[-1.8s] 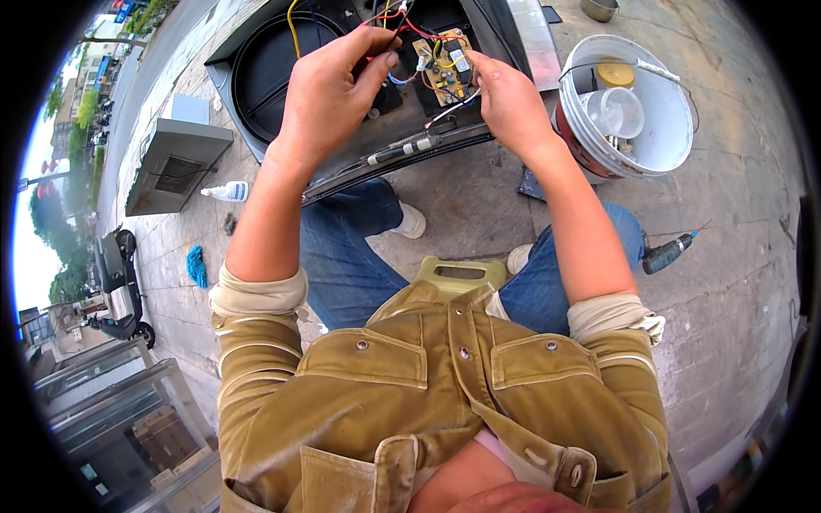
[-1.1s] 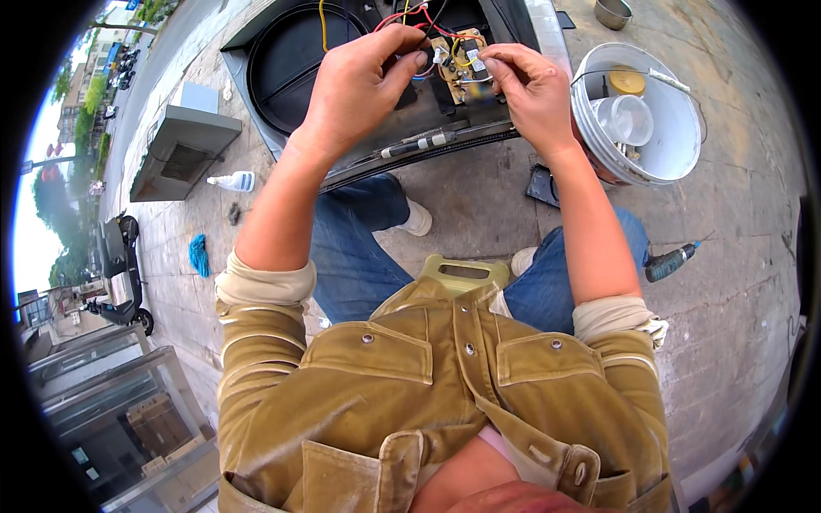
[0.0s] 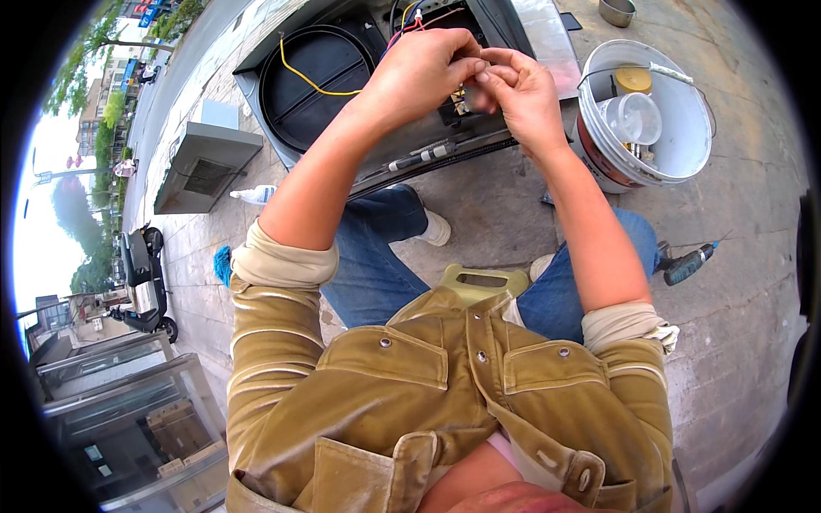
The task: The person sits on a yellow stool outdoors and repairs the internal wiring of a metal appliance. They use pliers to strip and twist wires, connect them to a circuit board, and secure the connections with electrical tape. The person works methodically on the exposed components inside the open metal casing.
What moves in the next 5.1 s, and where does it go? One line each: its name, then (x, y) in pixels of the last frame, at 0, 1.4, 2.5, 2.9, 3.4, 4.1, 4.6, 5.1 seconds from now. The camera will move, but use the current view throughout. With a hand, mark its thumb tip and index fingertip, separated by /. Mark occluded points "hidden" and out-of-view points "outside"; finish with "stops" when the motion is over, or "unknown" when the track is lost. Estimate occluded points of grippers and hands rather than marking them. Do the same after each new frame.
bundle of colored wires: (413, 31) (404, 27) (404, 30) (409, 26) (462, 77) (462, 76) (412, 97) (459, 88)
left hand: (478, 66)/(472, 51) (468, 71)/(485, 61) (482, 77)/(479, 63) (464, 79)/(476, 66) (458, 62)/(480, 48) (461, 59)/(472, 44) (479, 64)/(468, 74) (476, 63)/(473, 66)
right hand: (476, 71)/(472, 59) (483, 73)/(473, 73) (496, 70)/(491, 70) (487, 75)/(479, 76) (487, 73)/(478, 68) (488, 72)/(481, 64) stops

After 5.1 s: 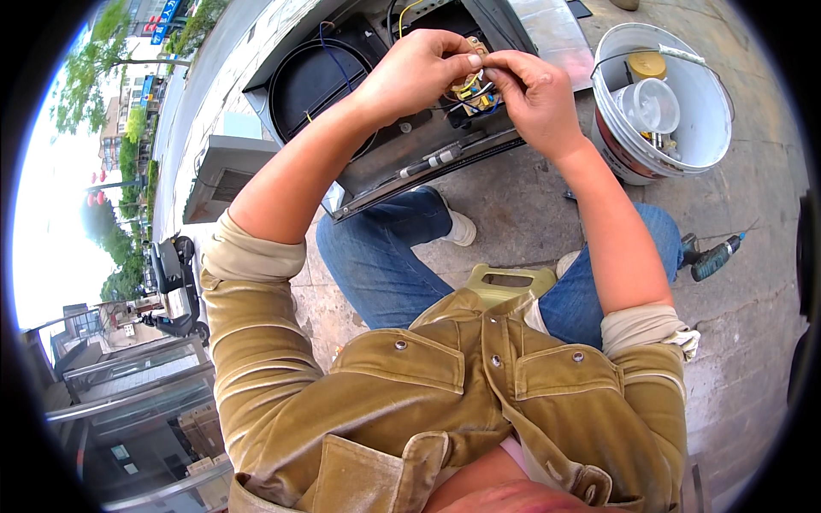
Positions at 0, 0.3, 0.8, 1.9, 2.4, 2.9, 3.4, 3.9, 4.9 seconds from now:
bundle of colored wires: (462, 90) (464, 86) (414, 102) (444, 95) (438, 86) (473, 86) (468, 81) (410, 45) (441, 45)
left hand: (476, 63)/(474, 66) (458, 55)/(466, 50) (472, 55)/(468, 75) (465, 64)/(480, 50) (470, 45)/(466, 40) (477, 57)/(474, 48) (468, 55)/(482, 44) (491, 64)/(488, 40) (456, 71)/(451, 59)
right hand: (488, 69)/(482, 59) (490, 69)/(481, 61) (487, 71)/(479, 61) (491, 65)/(481, 56) (488, 67)/(480, 58) (490, 65)/(481, 57) (491, 63)/(481, 58) (504, 49)/(498, 45) (597, 190)/(597, 191)

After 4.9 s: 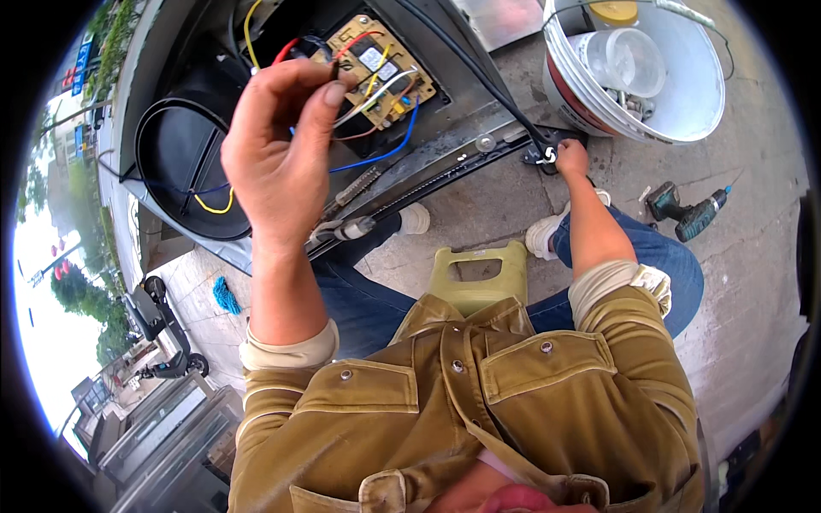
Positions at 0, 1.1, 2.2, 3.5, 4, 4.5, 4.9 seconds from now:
metal wire-stripping pliers: (341, 215) (341, 215) (341, 215) (341, 215) (394, 327) (524, 377) (524, 95)
bundle of colored wires: (298, 54) (259, 71) (284, 98) (334, 105) (250, 86) (237, 91) (272, 80)
small translucent wire crimp cap: hidden hidden (424, 40) (376, 36) (383, 31) (371, 22) (415, 11)
left hand: (334, 88)/(320, 70) (352, 89)/(347, 68) (395, 68)/(390, 42) (342, 54)/(364, 23) (347, 53)/(371, 22) (344, 48)/(361, 11) (379, 32)/(391, 3)
right hand: (559, 146)/(559, 146) (543, 141)/(548, 141) (418, 40)/(420, 27) (396, 265)/(363, 222) (385, 337)/(312, 287) (523, 433)/(505, 365) (491, 108)/(473, 98)

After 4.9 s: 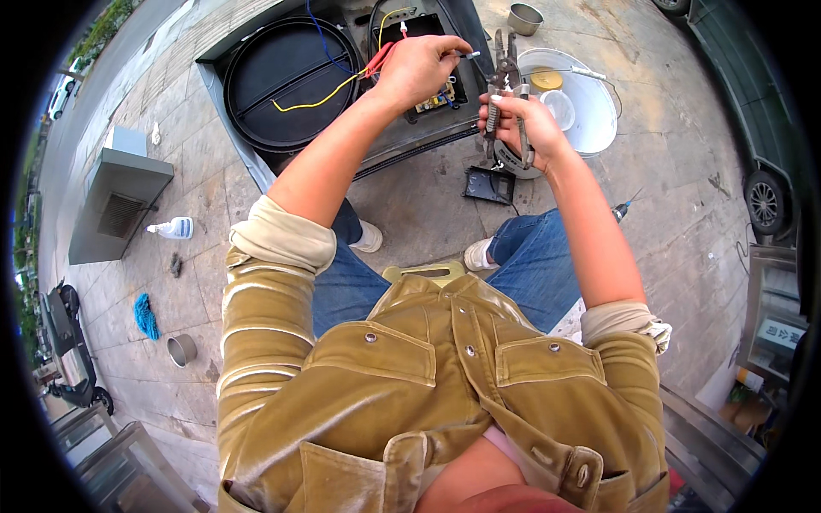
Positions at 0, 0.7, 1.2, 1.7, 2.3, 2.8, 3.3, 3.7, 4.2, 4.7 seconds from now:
metal wire-stripping pliers: (505, 103) (484, 93) (486, 93) (488, 85) (473, 147) (366, 148) (393, 148) stops
bundle of colored wires: (382, 56) (381, 61) (383, 63) (379, 64) (389, 50) (390, 53) (405, 52) (384, 48) stops
small translucent wire crimp cap: (473, 55) (473, 70) (475, 70) (487, 68) (471, 50) (471, 50) (471, 50) (471, 50) hidden hidden
left hand: (455, 58)/(462, 48) (460, 65)/(465, 59) (460, 65)/(467, 57) (461, 63)/(467, 49) (369, 50)/(378, 35) (346, 61)/(353, 44) (423, 40)/(427, 29) (389, 12)/(389, 14) (344, 14)/(351, 12) (354, 60)/(363, 43)
right hand: (495, 102)/(481, 102) (465, 87)/(462, 96) (464, 86)/(464, 96) (464, 78)/(470, 87) (461, 186)/(469, 158) (374, 174)/(384, 137) (496, 49)/(490, 34) (485, 28)/(473, 23) (422, 82)/(414, 70) (428, 67)/(430, 62)

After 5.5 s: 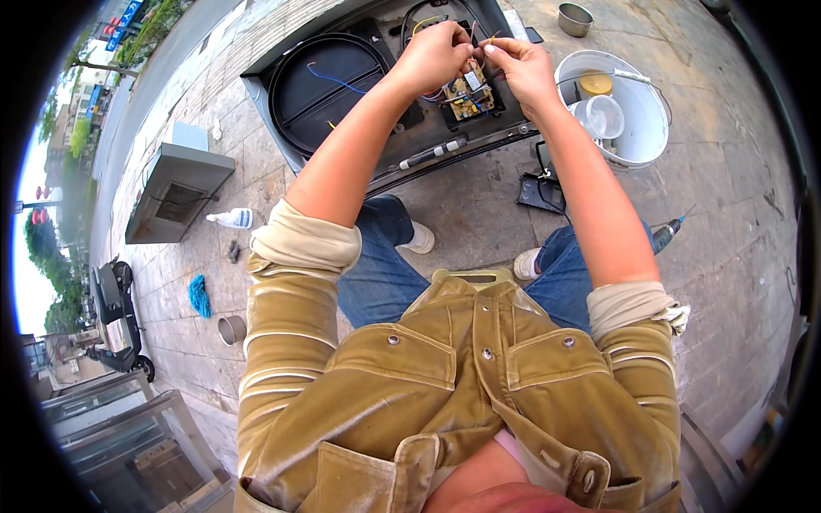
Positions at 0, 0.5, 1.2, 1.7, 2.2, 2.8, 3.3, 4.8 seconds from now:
bundle of colored wires: (464, 56) (455, 75) (438, 87) (449, 88) (459, 92) (451, 92) (457, 95) (446, 91)
left hand: (472, 47)/(468, 44) (481, 56)/(472, 40) (478, 54)/(480, 40) (473, 53)/(478, 41) (478, 63)/(481, 55) (484, 65)/(494, 55) (484, 67)/(487, 60) (459, 66)/(480, 61)
right hand: (485, 45)/(478, 44) (478, 50)/(475, 49) (487, 64)/(480, 63) (489, 71)/(479, 69) (487, 68)/(474, 70) (484, 71)/(469, 69) (484, 73)/(474, 75) (484, 76)/(478, 71)

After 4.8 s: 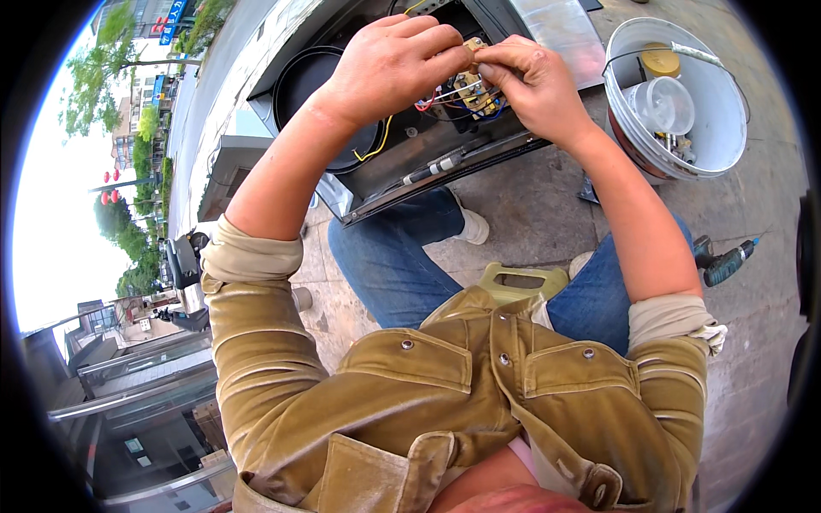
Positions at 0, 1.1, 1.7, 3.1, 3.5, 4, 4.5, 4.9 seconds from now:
left hand: (446, 63)/(467, 53) (454, 64)/(462, 58) (459, 75)/(461, 64) (449, 68)/(459, 59) (461, 53)/(450, 65) (466, 67)/(455, 69) (456, 68)/(470, 56) (455, 44)/(449, 49)

